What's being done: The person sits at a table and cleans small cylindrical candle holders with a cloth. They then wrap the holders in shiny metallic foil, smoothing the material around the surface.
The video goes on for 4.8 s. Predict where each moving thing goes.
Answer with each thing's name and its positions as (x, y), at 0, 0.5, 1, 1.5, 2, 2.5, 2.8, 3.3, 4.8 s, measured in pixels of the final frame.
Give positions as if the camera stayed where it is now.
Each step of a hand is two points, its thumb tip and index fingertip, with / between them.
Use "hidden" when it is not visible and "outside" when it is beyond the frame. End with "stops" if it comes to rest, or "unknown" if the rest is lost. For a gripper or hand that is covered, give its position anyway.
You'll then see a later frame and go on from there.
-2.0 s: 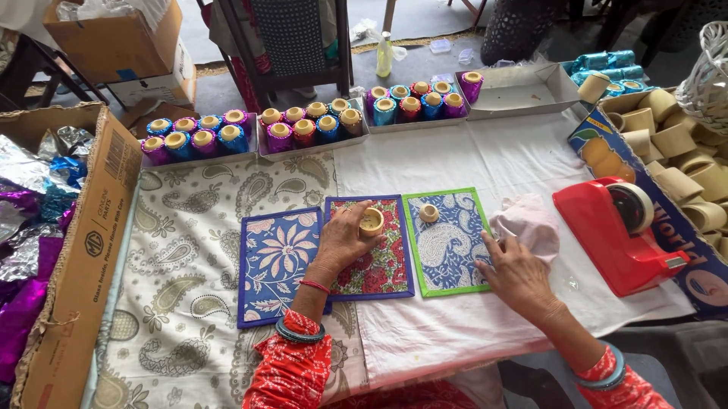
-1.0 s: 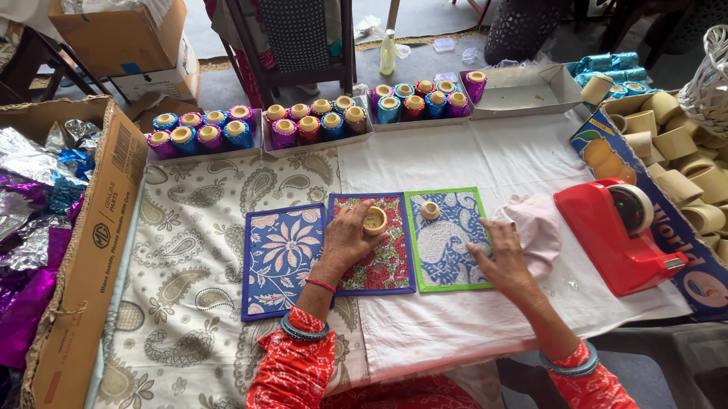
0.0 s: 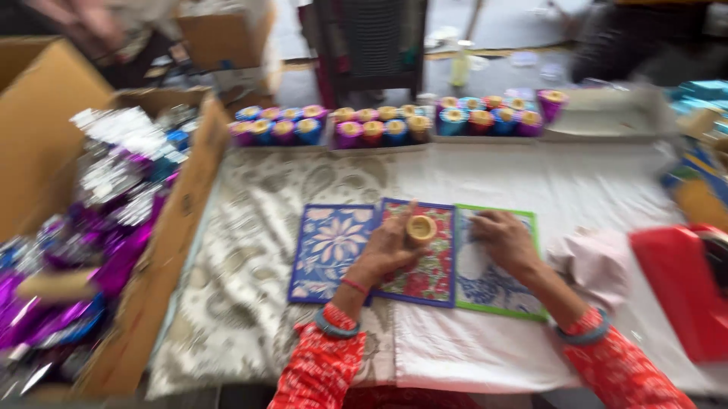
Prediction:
left hand: (428, 252)/(412, 198) (343, 237)/(332, 201) (184, 179)/(168, 165) (189, 134)/(160, 133) (226, 165)/(193, 142) (169, 142)/(160, 135) (175, 153)/(168, 136) (175, 155)/(153, 152) (164, 151)/(150, 145)
right hand: (486, 239)/(473, 220) (476, 229)/(476, 211) (477, 233)/(477, 212) stops

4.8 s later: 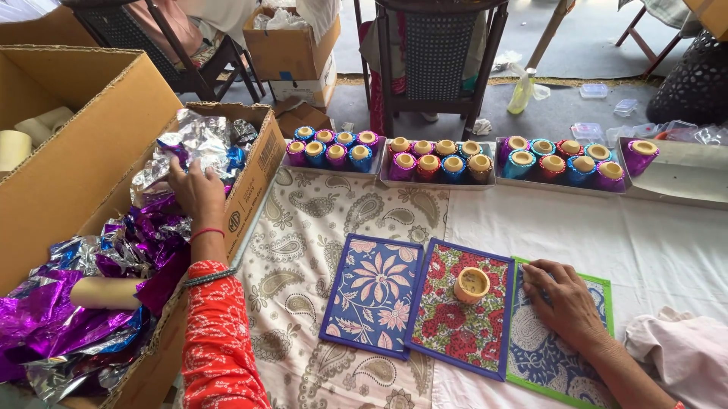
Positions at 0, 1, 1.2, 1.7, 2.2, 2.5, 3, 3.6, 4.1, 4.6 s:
blue and silver foil sheet: hidden (192, 132) (172, 119) (246, 149) (398, 237) (424, 248) (467, 244) (505, 270) (498, 265) (500, 254)
turquoise and silver foil piece: hidden hidden hidden (283, 185) (424, 293) (435, 291) (431, 313) (189, 160) (192, 146) hidden
left hand: (211, 167)/(199, 160) (196, 142)/(195, 144) (174, 137)/(173, 138) (245, 173)/(249, 173) (381, 250)/(385, 249) (414, 267)/(426, 258) (415, 299)/(413, 294) (207, 181)/(205, 177) (239, 174)/(219, 191) (473, 286)/(466, 270)
right hand: (527, 287)/(527, 266) (526, 285)/(525, 264) (524, 285)/(525, 264) (520, 283)/(519, 263) (448, 286)/(454, 241) (434, 267)/(445, 227) (490, 259)/(496, 236) (532, 285)/(538, 259) (521, 284)/(525, 260) (542, 286)/(535, 261)

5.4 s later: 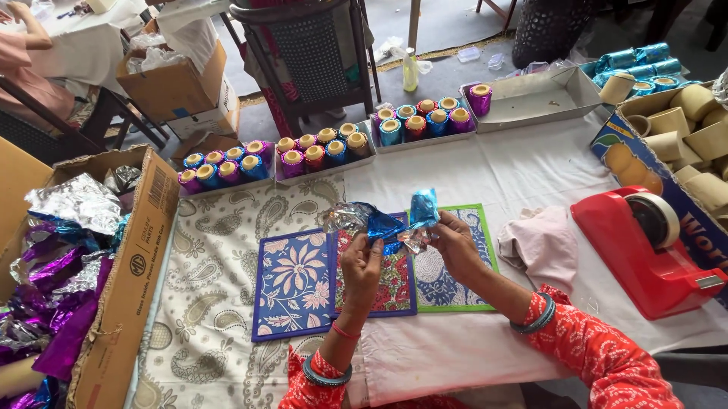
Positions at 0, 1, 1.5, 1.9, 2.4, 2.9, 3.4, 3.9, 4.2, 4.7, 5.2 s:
blue and silver foil sheet: (370, 223) (339, 216) (316, 223) (347, 225) (374, 232) (370, 234) (358, 233) (378, 239) (353, 248) (339, 233) (322, 236)
light blue and silver foil piece: (422, 216) (389, 240) (363, 272) (375, 273) (397, 273) (390, 281) (385, 267) (385, 278) (388, 300) (399, 265) (438, 278)
left hand: (379, 240)/(379, 252) (329, 235)/(331, 228) (304, 236)/(306, 232) (331, 241)/(331, 230) (367, 249)/(368, 240) (360, 249)/(356, 239) (353, 245)/(353, 241) (378, 252)/(378, 252) (351, 239)/(351, 246) (347, 240)/(345, 238) (350, 258)/(349, 252)
right hand: (429, 222)/(424, 221) (408, 252)/(413, 247) (395, 300)/(393, 295) (393, 298)/(389, 269) (384, 284)/(394, 265) (404, 287)/(405, 282) (401, 285)/(393, 276) (398, 284)/(390, 272) (398, 302)/(388, 299) (410, 253)/(410, 258) (431, 271)/(428, 271)

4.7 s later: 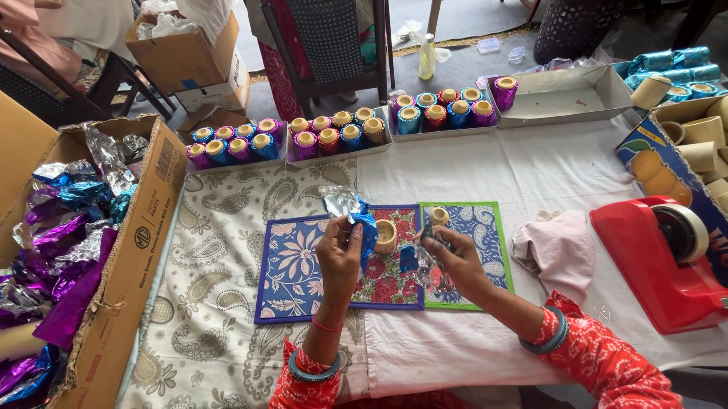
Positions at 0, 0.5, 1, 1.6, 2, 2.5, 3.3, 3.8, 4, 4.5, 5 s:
blue and silver foil sheet: (353, 218) (332, 220) (329, 219) (331, 227) hidden hidden (336, 221) (338, 222) (336, 229) (353, 230) (391, 230)
light blue and silver foil piece: (416, 257) (454, 273) (448, 267) (441, 259) (277, 247) (77, 174) (69, 236) stops
left hand: (360, 226)/(358, 224) (359, 245)/(358, 238) (371, 232)/(356, 240) (368, 237)/(362, 240) (376, 251)/(375, 247) (393, 257)/(373, 222) (368, 245)/(365, 241) (376, 243)/(367, 241) (368, 247)/(359, 238) (328, 219)/(325, 213) (380, 235)/(332, 206)
right hand: (424, 244)/(422, 250) (442, 265)/(439, 264) outside (451, 224)/(441, 224) (298, 229)/(295, 218) (100, 158)/(94, 154) (183, 201)/(182, 193) (319, 241)/(314, 228) (358, 224)/(357, 203) (375, 222)/(377, 220) (425, 225)/(422, 217)

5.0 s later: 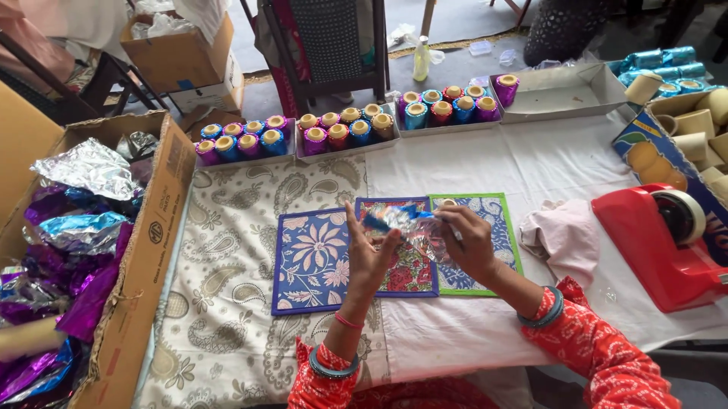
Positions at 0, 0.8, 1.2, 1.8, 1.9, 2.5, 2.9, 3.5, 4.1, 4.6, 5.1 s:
blue and silver foil sheet: (405, 225) (418, 234) (414, 240) (416, 237) (417, 238) (417, 238) (419, 248) (412, 247) (418, 259) (424, 255) (421, 265)
left hand: (396, 229)/(345, 202) (382, 227)/(338, 194) (390, 236)/(367, 199) (397, 233)/(386, 226) (393, 232)/(390, 239) (409, 245)/(382, 201) (400, 241)/(403, 206) (394, 236)/(391, 234) (406, 245)/(402, 243) (406, 242)/(399, 226) (402, 242)/(402, 225)
right hand: (438, 220)/(436, 212) (455, 206)/(452, 207) (424, 236)/(431, 216) (438, 222)/(442, 219) (443, 218)/(446, 216) (446, 215)/(448, 215) (430, 237)/(431, 234) (433, 235)/(436, 221) (416, 241)/(418, 231) (435, 225)/(434, 225) (421, 243)/(423, 240)

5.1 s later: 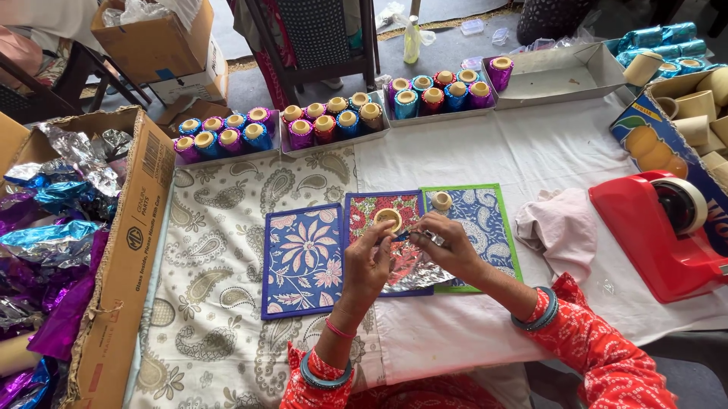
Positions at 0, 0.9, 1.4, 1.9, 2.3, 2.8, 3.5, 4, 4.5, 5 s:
blue and silver foil sheet: (412, 261) (415, 269) (421, 275) (422, 274) (425, 279) (405, 249) (396, 255) (379, 238) (376, 235) (332, 222)
left hand: (392, 238)/(391, 222) (393, 237)/(390, 238) (399, 244)/(390, 235) (389, 239)/(389, 242) (407, 249)/(402, 237) (366, 232)/(367, 245) (385, 236)/(384, 238) (352, 224)/(353, 227) (349, 224)/(351, 229) (301, 221)/(303, 226)
right hand: (411, 239)/(414, 236) (410, 244)/(414, 243) (417, 236)/(424, 236) (416, 238)/(422, 239) (412, 245)/(415, 243) (438, 214)/(433, 210) (418, 242)/(415, 226) (417, 235)/(415, 227) (406, 252)/(410, 261) (389, 247)/(396, 198)

